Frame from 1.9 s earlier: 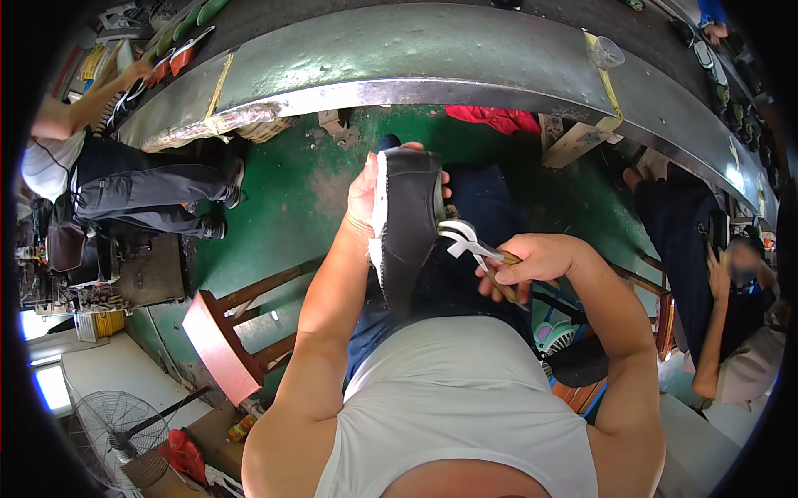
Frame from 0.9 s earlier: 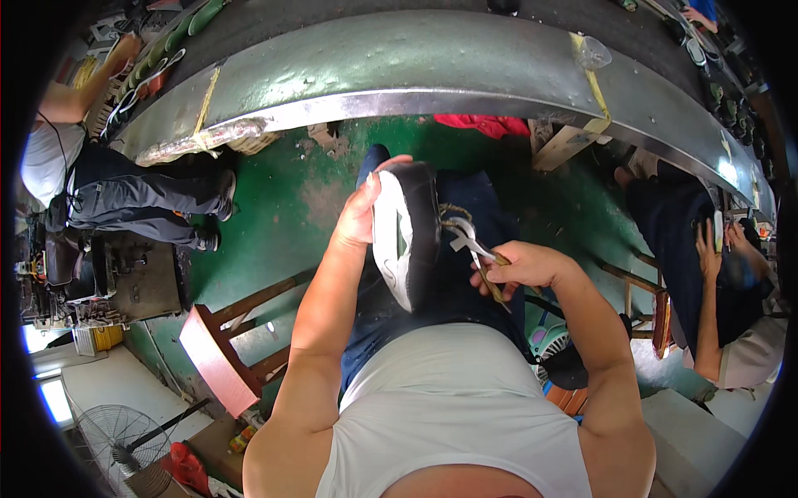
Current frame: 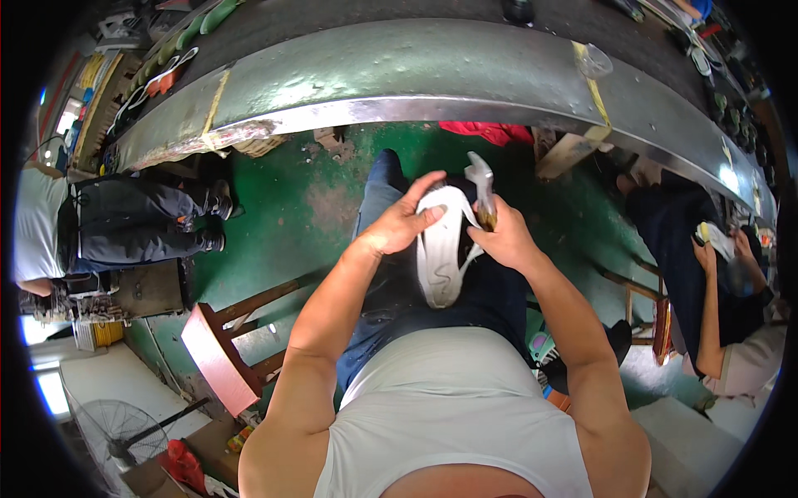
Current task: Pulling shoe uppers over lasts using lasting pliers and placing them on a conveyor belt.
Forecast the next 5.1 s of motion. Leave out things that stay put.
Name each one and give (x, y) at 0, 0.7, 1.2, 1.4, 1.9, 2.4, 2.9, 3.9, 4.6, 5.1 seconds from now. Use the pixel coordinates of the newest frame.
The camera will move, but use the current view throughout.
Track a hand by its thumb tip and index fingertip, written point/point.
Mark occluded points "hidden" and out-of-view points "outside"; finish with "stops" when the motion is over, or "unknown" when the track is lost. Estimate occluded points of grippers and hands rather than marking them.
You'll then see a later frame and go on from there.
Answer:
black loafer on green last: (441, 244) (454, 260) (445, 254) (445, 252) (443, 252) (446, 251) (439, 235) (460, 248) stops
metal lasting pliers: (483, 193) (548, 162) (486, 247) (482, 240) (482, 243) (480, 250) (517, 228) (485, 271) (477, 250) (504, 223)
left hand: (449, 211)/(446, 172) (463, 231)/(467, 197) (451, 213)/(448, 186) (452, 212)/(451, 185) (445, 210)/(444, 187) (448, 219)/(451, 193) (446, 204)/(442, 171) (435, 282)/(437, 235) (430, 234)/(433, 228) (454, 257)/(460, 221)
right hand: (472, 230)/(480, 207) (536, 154)/(534, 147) (483, 272)/(474, 265) (484, 268)/(473, 263) (480, 266)/(474, 265) (489, 269)/(493, 255) (497, 262)/(502, 248) (500, 288)/(498, 264) (489, 272)/(489, 253) (499, 250)/(505, 250)

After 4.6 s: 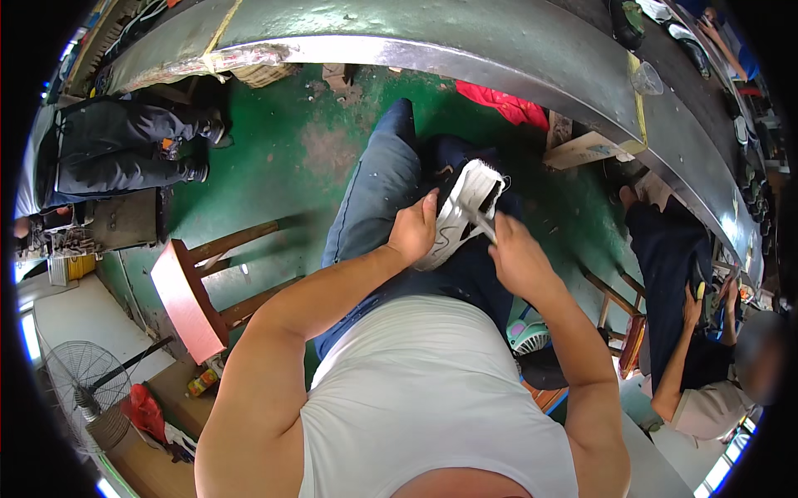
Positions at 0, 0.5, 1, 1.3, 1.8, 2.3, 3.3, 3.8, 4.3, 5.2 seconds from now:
black loafer on green last: (460, 214) (465, 212) (463, 213) (472, 199) (455, 220) (456, 215) (465, 217) (445, 214) (454, 215) (451, 219)
metal lasting pliers: (481, 224) (516, 203) (492, 214) (523, 235) (513, 238) (484, 235) (493, 229) (463, 229) (506, 239) (465, 258)
left hand: (434, 197)/(436, 190) (455, 226)/(468, 189) (445, 250)/(450, 198) (430, 228)/(435, 170) (471, 202)/(463, 163) (438, 213)/(438, 202) (454, 214)/(446, 218) (442, 196)/(444, 184) (466, 198)/(452, 185) (468, 210)/(449, 194)
right hand: (489, 249)/(493, 229) (506, 230)/(510, 230) (493, 237)/(500, 233) (505, 260)/(507, 245) (512, 267)/(511, 254) (491, 268)/(487, 261) (504, 255)/(503, 251) (465, 248)/(473, 245) (504, 251)/(495, 259) (474, 275)/(476, 266)

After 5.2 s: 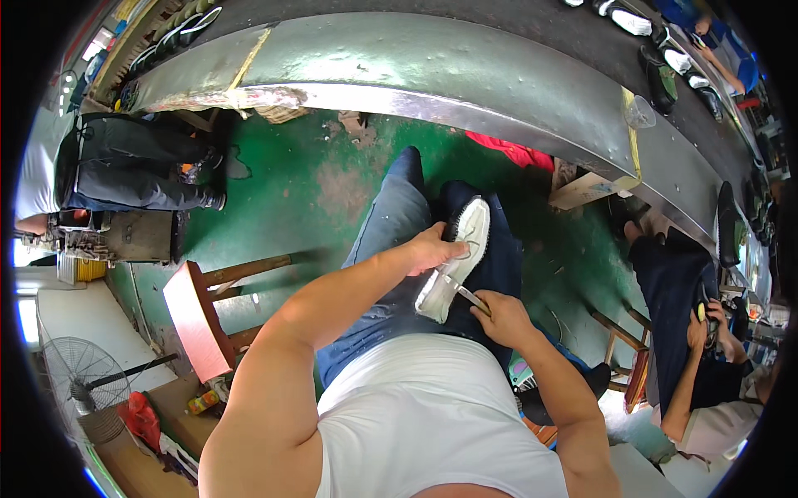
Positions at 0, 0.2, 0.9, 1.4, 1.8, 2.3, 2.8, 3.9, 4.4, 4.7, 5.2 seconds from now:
black loafer on green last: (454, 258) (453, 259) (464, 259) (462, 255) (482, 154) (483, 125) (486, 133) (662, 70) (657, 71) (663, 71) (678, 95)
metal lasting pliers: (466, 294) (466, 296) (497, 306) (487, 246) (486, 313) (492, 313) (492, 313) (492, 313) hidden hidden hidden
black shoe with white underside: hidden hidden hidden hidden hidden (651, 32) (651, 32) (651, 32) (651, 32) (659, 42) outside
black shoe with white underside: hidden hidden hidden hidden hidden (621, 12) (621, 12) (621, 12) (621, 12) (633, 9) outside
left hand: (469, 249)/(453, 234) (468, 249)/(446, 229) (455, 281)/(437, 239) (459, 280)/(435, 231) (435, 140)/(487, 147) (443, 100)/(496, 118) (464, 136)/(494, 131) (529, 52)/(528, 45) (645, 42)/(631, 20) (653, 42)/(632, 25) outside
right hand: (475, 310)/(477, 301) (482, 313)/(488, 305) (499, 327)/(507, 328) (491, 259)/(497, 272) (493, 328)/(507, 311) (502, 228)/(526, 182) (460, 202)/(511, 162) (686, 83)/(672, 72) (643, 87)/(668, 90) (643, 88)/(669, 90) (656, 108)/(674, 108)

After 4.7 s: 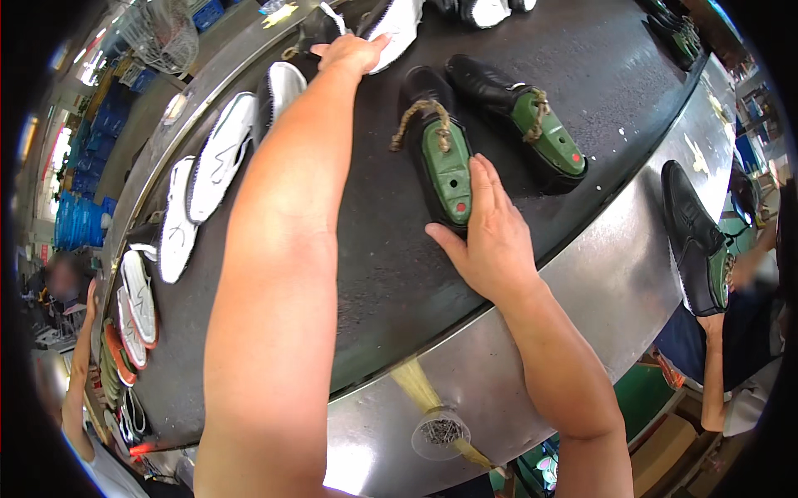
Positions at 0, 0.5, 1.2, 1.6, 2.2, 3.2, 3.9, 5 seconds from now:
black loafer on green last: (438, 147) (506, 137) stops
metal lasting pliers: hidden hidden hidden hidden hidden (497, 488) outside (407, 493)
black shoe with white underside: (393, 29) (141, 275) outside stops
black shoe with white underside: (319, 29) (197, 272) (197, 461) stops
orange loafer on last: (140, 299) (140, 299) (140, 299) (151, 276) (208, 393) outside outside outside
orange loafer on last: (130, 329) (130, 329) (130, 329) (132, 299) (172, 376) outside stops
left hand: (388, 38)/(346, 45) (146, 269)/(203, 252) (193, 454)/(171, 439) (136, 272)/(146, 281) (196, 386)/(194, 377) outside outside/(370, 497) (385, 496)/(374, 479)
right hand: (436, 230)/(478, 162) (483, 192)/(509, 146) (534, 143)/(560, 115) unknown

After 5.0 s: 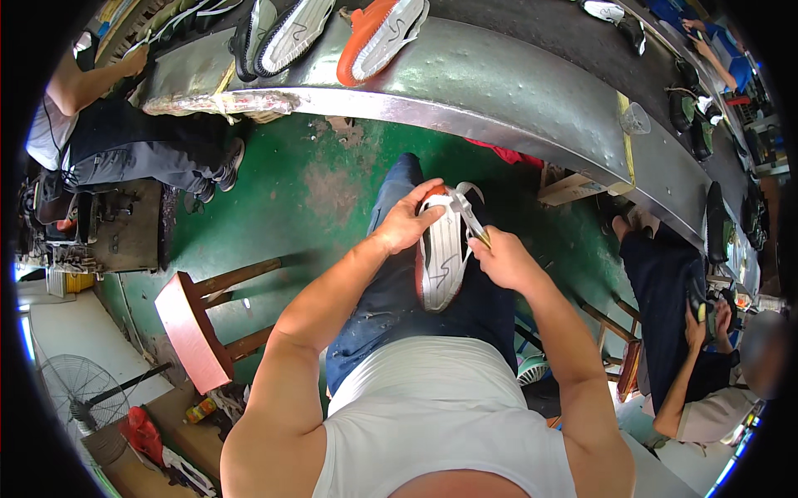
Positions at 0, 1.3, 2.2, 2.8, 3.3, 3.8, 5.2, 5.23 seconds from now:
metal lasting pliers: (473, 222) (462, 274) (475, 244) (477, 244) (516, 269) (481, 268) (469, 214) (467, 214)
orange loafer on last: (441, 249) (457, 255) (454, 240) (456, 243) (469, 213) (452, 249) stops
left hand: (443, 210)/(441, 190) (436, 263)/(436, 244) (443, 249)/(442, 219) (447, 281)/(427, 235) (473, 211)/(459, 156) (428, 230)/(447, 232) (451, 243)/(426, 211) (450, 243)/(423, 214)
right hand: (473, 242)/(482, 242) (487, 301)/(495, 292) (480, 262)/(487, 261) (480, 260)/(491, 268) (506, 289)/(505, 276) (497, 294)/(494, 263) (477, 234)/(483, 246) (478, 236)/(482, 246)

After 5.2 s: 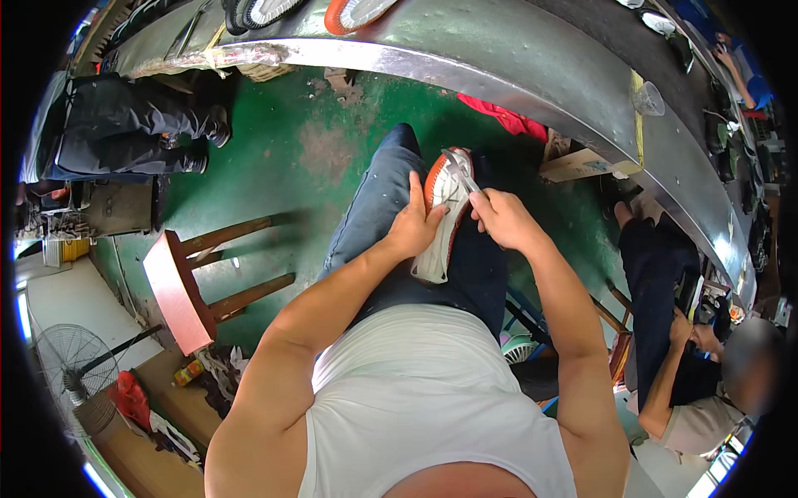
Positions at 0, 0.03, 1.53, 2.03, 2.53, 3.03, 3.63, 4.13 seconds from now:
metal lasting pliers: (465, 179) (463, 179) (476, 239) (465, 281) stops
orange loafer on last: (443, 214) (442, 215) (447, 213) (480, 84) (489, 89) (516, 86) outside (591, 5)
orange loafer on last: (358, 12) (358, 12) (358, 12) (358, 12) (358, 12) (358, 12) outside (420, 103)
left hand: (443, 209)/(420, 172) (443, 209)/(416, 176) (440, 239)/(422, 199) (426, 76)/(486, 84) (454, 61)/(499, 74) (548, 31)/(550, 73) outside (385, 170)/(360, 100)
right hand: (472, 202)/(477, 215) (473, 204)/(477, 215) (478, 264)/(481, 269) (481, 295)/(496, 278) (482, 180)/(542, 113) (477, 136)/(556, 86) outside (539, 158)/(556, 147)

